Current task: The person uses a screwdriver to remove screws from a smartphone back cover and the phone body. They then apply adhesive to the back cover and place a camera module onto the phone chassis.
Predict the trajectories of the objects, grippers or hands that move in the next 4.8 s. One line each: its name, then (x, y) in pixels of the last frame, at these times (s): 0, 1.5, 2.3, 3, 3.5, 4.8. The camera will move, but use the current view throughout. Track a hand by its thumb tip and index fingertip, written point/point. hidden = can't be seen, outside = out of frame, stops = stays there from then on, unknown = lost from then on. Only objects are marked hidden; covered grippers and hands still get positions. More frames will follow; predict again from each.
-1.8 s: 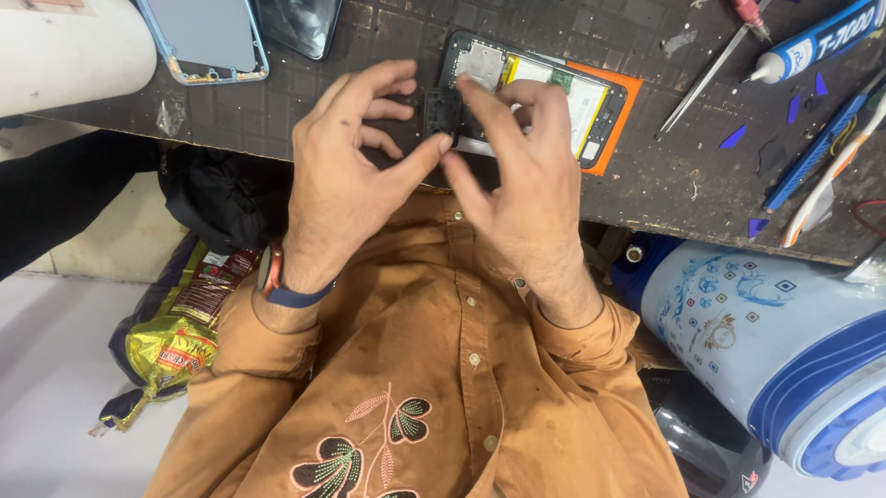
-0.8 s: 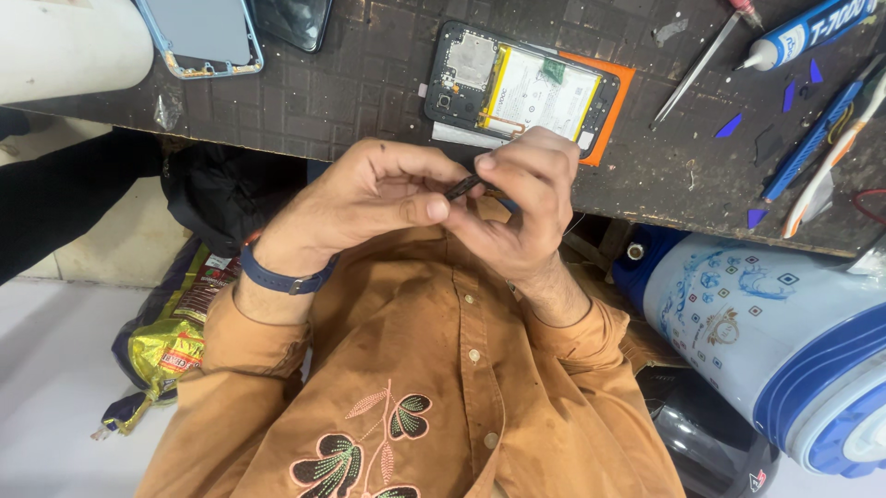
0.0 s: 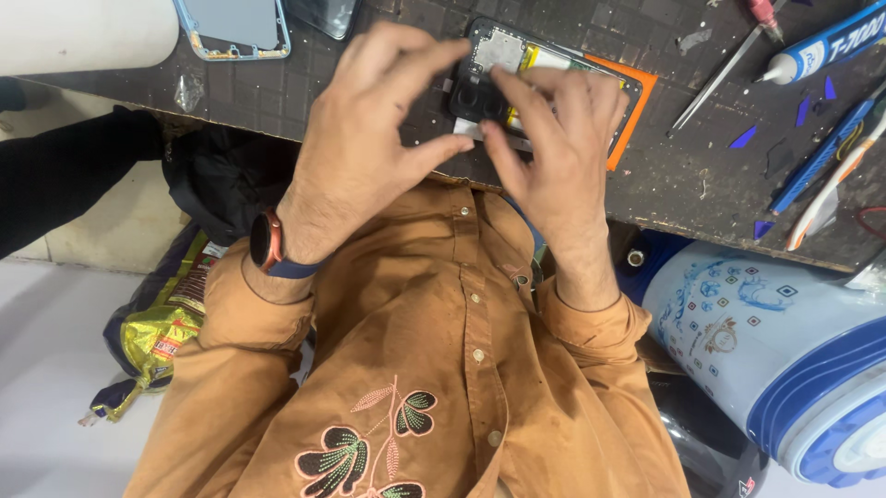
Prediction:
open phone chassis with battery: (543, 89) (534, 88) (539, 86) (650, 76) (670, 81) (644, 168)
small black camera module cover: (478, 98) (476, 98) (483, 98) (619, 81) (663, 75) (668, 110)
left hand: (463, 143)/(460, 50) (474, 97)/(444, 74) (482, 94)/(457, 59) (636, 85)/(624, 10) (637, 98)/(642, 35) (660, 99)/(649, 93)
right hand: (488, 131)/(500, 78) (485, 138)/(537, 29) (509, 137)/(553, 35) (620, 95)/(680, 47) (656, 95)/(704, 62) (716, 118)/(711, 89)

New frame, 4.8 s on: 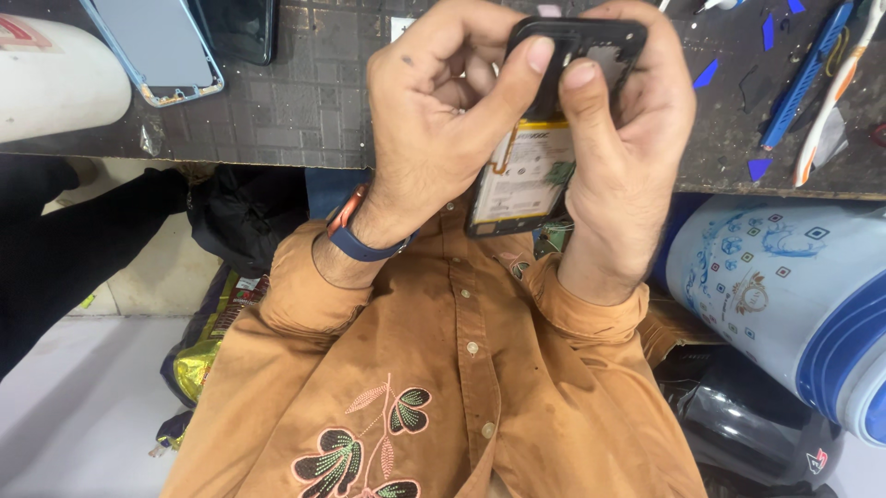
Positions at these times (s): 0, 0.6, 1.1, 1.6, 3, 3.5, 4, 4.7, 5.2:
open phone chassis with battery: (547, 131) (504, 167) (510, 180) (507, 66) (501, 83) (488, 90) (492, 77) stops
small black camera module cover: (544, 69) (505, 151) (561, 139) hidden (569, 66) (551, 70) (558, 60) stops
blue and white T-7000 glue tube: (720, 3) (720, 3) (720, 3) (720, 3) (720, 3) (720, 3) outside (642, 105) (664, 90)
left hand: (537, 60)/(528, 56) (481, 212)/(517, 153) (490, 174)/(529, 206) (500, 132)/outside (493, 87)/(481, 31) (465, 145)/(472, 28) (478, 122)/(471, 86) (454, 107)/(455, 94) (452, 114)/(440, 110)
right hand: (575, 67)/(583, 39) (551, 152)/(577, 121) (560, 162)/(597, 90) (580, 79)/(587, 79) (577, 76)/(599, 34) outside outside (595, 98)/(626, 79) (611, 97)/(637, 83)

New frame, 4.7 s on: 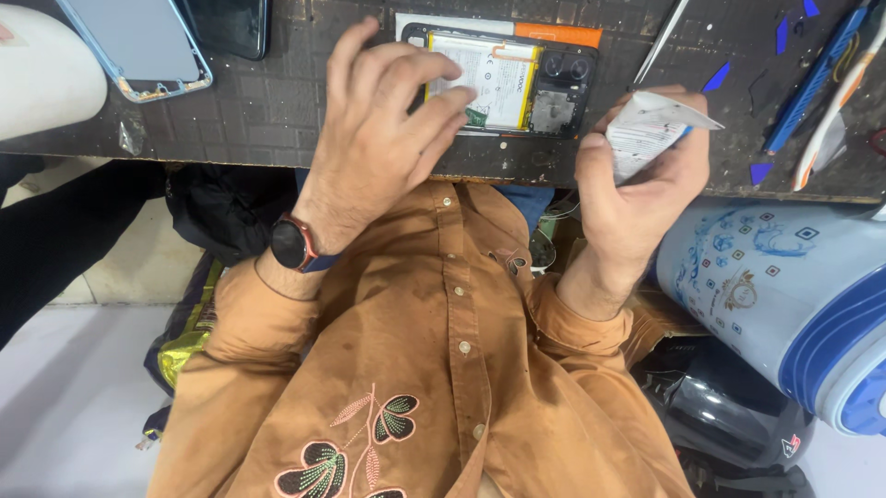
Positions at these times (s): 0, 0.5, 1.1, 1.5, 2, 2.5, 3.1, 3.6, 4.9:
blue and white T-7000 glue tube: (651, 131) (672, 125) (545, 127) (611, 151) (806, 210) (591, 127) (529, 130) (539, 131) (591, 130)
left hand: (454, 118)/(456, 105) (453, 126)/(440, 120) (452, 108)/(434, 97) (441, 119)/(433, 102) (450, 141)/(448, 133) (450, 142)/(444, 141) (443, 148)/(444, 138) (442, 147)/(445, 139) (435, 147)/(451, 141)
right hand: (603, 120)/(637, 103) (619, 119)/(647, 106) (532, 115)/(555, 101) (586, 147)/(625, 131) (784, 214)/(845, 193) (584, 113)/(599, 57) (523, 115)/(544, 67) (531, 110)/(553, 60) (592, 108)/(613, 60)

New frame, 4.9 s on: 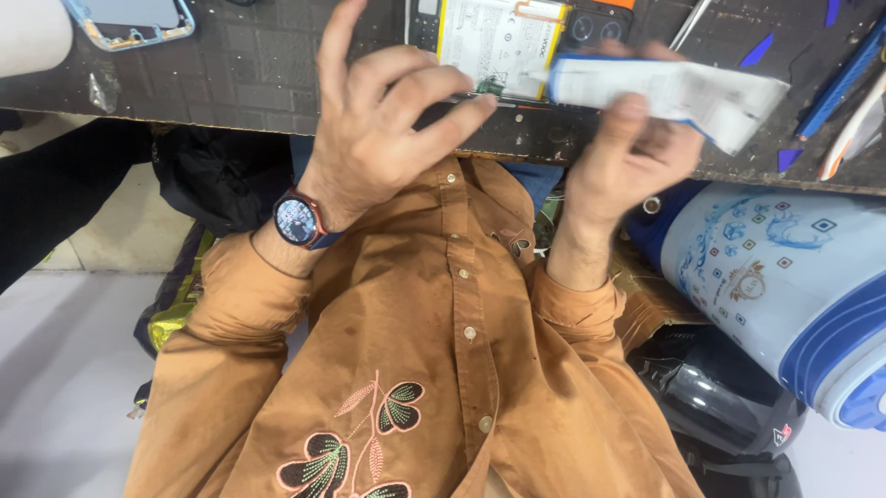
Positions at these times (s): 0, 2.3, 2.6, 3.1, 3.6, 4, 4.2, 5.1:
blue and white T-7000 glue tube: (658, 91) (875, 281) (819, 302) (683, 308) (652, 302) (651, 293) (651, 299) (699, 276)
gray phone back cover: hidden hidden (636, 138) (617, 175) (615, 184) (615, 197) (614, 201) (596, 220)
right hand: (645, 69)/(670, 14) (876, 304)/outside (853, 345)/(863, 292) (736, 339)/(741, 293) (692, 331)/(706, 278) (661, 294)/(708, 293) (666, 305)/(723, 294) (725, 283)/(762, 295)

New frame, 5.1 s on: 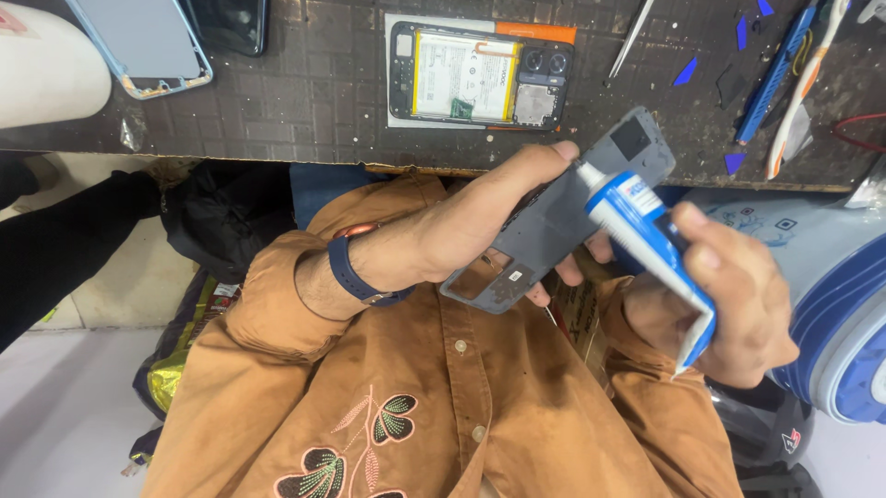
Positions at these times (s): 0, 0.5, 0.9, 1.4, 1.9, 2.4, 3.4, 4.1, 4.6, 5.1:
blue and white T-7000 glue tube: (653, 249) (647, 268) (687, 234) (714, 239) (565, 283) (546, 307) (513, 328) (564, 352) (545, 329) (549, 328)
gray phone back cover: (561, 210) (561, 215) (555, 211) (544, 209) (549, 187) (549, 182) (546, 179) (459, 127) (425, 130) (414, 131)
left hand: (559, 144)/(603, 227) (561, 152)/(602, 224) (557, 152)/(603, 221) (546, 144)/(601, 208) (538, 126)/(590, 204) (535, 127)/(588, 190) (531, 124)/(592, 178) (362, 77)/(512, 83) (302, 99)/(471, 105) (284, 104)/(456, 109)
right hand: (677, 254)/(705, 256) (688, 270)/(714, 265) (720, 269)/(751, 239) (740, 283)/(773, 246) (583, 289)/(611, 279) (551, 304)/(592, 295) (520, 337)/(551, 316) (586, 356)/(620, 342) (576, 354)/(600, 323) (580, 342)/(612, 322)

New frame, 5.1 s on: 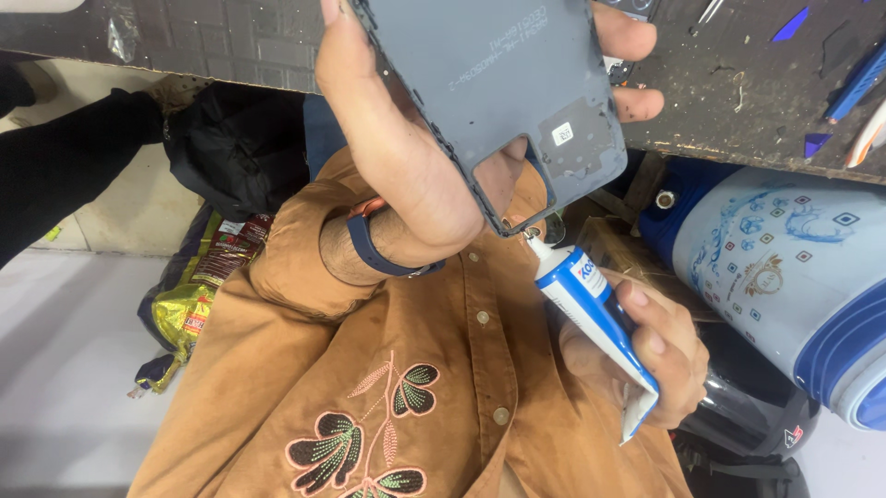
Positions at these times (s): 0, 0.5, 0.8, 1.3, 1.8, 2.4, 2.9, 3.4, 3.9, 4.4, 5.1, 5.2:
blue and white T-7000 glue tube: (598, 318) (611, 315) (618, 315) (669, 308) (712, 350) (642, 333) (637, 328) (616, 337) (619, 332) (638, 319) (696, 306) (670, 317)
gray phone back cover: (491, 66) (480, 70) (477, 73) (501, 75) (552, 76) (623, 89) (625, 109) (618, 128) (615, 133) (629, 142) (624, 158) (625, 163)
left hand: (326, 8)/(554, 41) (310, 16)/(547, 35) (308, 26)/(544, 39) (330, 18)/(565, 33) outside/(642, 12) outside/(691, 71) outside/(697, 84) outside/(691, 98) outside/(689, 125) (669, 1)/(691, 145) (678, 47)/(682, 180) (684, 52)/(685, 184)
right hand: (633, 339)/(674, 322) (651, 351)/(689, 325) (666, 369)/(705, 326) (719, 360)/(743, 327) (746, 409)/(796, 378) (671, 354)/(695, 325) (621, 340)/(678, 339) (620, 342)/(667, 340) (625, 329)/(676, 328) (650, 318)/(705, 321) (676, 320)/(741, 324) (686, 322)/(747, 327)

